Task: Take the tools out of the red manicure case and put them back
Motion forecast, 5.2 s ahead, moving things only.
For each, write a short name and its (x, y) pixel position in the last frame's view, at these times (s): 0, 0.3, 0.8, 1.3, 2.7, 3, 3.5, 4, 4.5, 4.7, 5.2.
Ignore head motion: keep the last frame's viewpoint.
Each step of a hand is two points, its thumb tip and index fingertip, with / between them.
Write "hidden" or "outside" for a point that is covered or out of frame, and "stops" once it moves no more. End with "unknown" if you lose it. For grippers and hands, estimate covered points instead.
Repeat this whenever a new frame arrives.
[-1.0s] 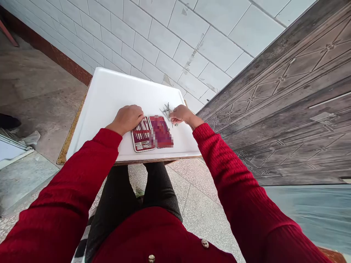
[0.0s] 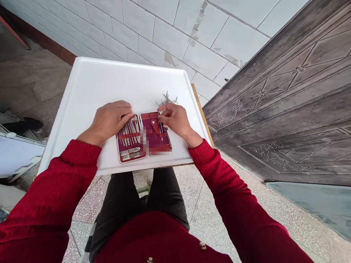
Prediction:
flat metal tweezers: hidden hidden hidden hidden (164, 105) (167, 105) (161, 105) (158, 112) (160, 118) (160, 120) (161, 121)
right hand: (157, 118)/(158, 114) (159, 119)/(157, 117) (159, 119)/(156, 120) (159, 116)/(154, 117) (161, 119)/(160, 121) (172, 106)/(169, 109) (166, 106)/(164, 109) (160, 112)/(155, 106) (158, 114)/(155, 112) (158, 114)/(156, 115) (160, 116)/(156, 117)

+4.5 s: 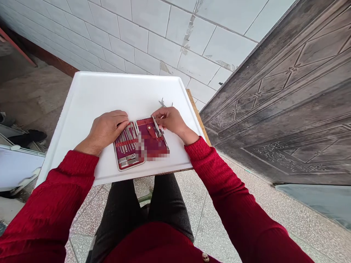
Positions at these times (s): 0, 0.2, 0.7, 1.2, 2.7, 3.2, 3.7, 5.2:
right hand: (154, 120)/(151, 119) (155, 121)/(152, 122) (157, 123)/(153, 124) (150, 121)/(154, 123) (159, 142)/(151, 117) (158, 132)/(152, 121) (157, 130)/(151, 122) (165, 110)/(168, 111)

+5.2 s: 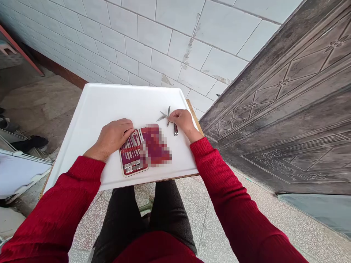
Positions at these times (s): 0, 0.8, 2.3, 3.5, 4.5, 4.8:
metal cuticle nipper: (167, 115) (170, 116) (149, 120) (151, 123) (155, 117) (152, 121)
left hand: (132, 129)/(134, 131) (132, 128)/(134, 131) (146, 133)/(146, 138) (154, 140)/(151, 141) (155, 134)/(155, 139) (154, 136)/(153, 141)
right hand: (168, 119)/(170, 120) (170, 117)/(176, 118) (151, 124)/(151, 127) (151, 129)/(153, 130) (156, 120)/(155, 122) (153, 126)/(153, 128)

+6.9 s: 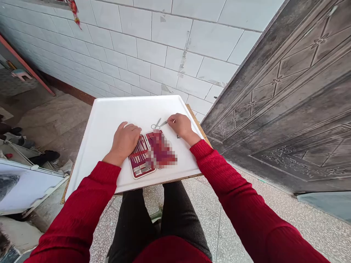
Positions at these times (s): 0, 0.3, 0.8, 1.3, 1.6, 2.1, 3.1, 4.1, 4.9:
thin metal nail file: (164, 123) (164, 123) (161, 126) (161, 126) (161, 126) (161, 125) (161, 136) (162, 141) hidden
right hand: (170, 122)/(168, 124) (170, 120)/(166, 121) (166, 123)/(166, 126) (170, 121)/(165, 126) (170, 122)/(164, 126) (167, 121)/(164, 122) (160, 133)/(160, 134) (157, 133)/(158, 135) (162, 122)/(160, 123)

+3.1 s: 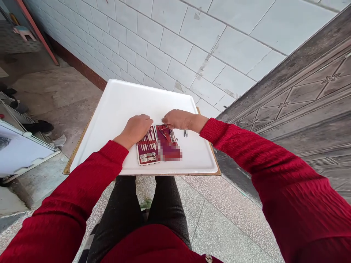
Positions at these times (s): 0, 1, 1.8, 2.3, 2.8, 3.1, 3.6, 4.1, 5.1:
silver nail clipper: (185, 133) (185, 133) (185, 133) (185, 133) (185, 133) (187, 131) (185, 131) (165, 146) (164, 147)
right hand: (169, 126)/(168, 127) (166, 126)/(166, 128) (173, 117)/(169, 118) (170, 119)/(168, 120) (178, 120)/(182, 124) (187, 128)/(191, 133) (186, 130)/(187, 132) (169, 150)/(170, 151) (168, 150)/(169, 153)

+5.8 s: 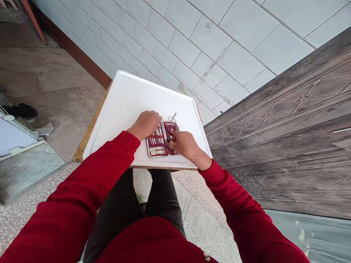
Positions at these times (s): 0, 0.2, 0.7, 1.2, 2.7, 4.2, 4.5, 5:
small metal scissors: (173, 118) (173, 118) (173, 118) (173, 118) (173, 116) (180, 121) (184, 148) (183, 151)
right hand: (172, 142)/(173, 143) (172, 142)/(173, 142) (170, 136)/(169, 137) (167, 141)/(166, 138) (178, 119)/(174, 120) (179, 127)/(181, 126) (188, 151)/(188, 151) (186, 154)/(186, 154)

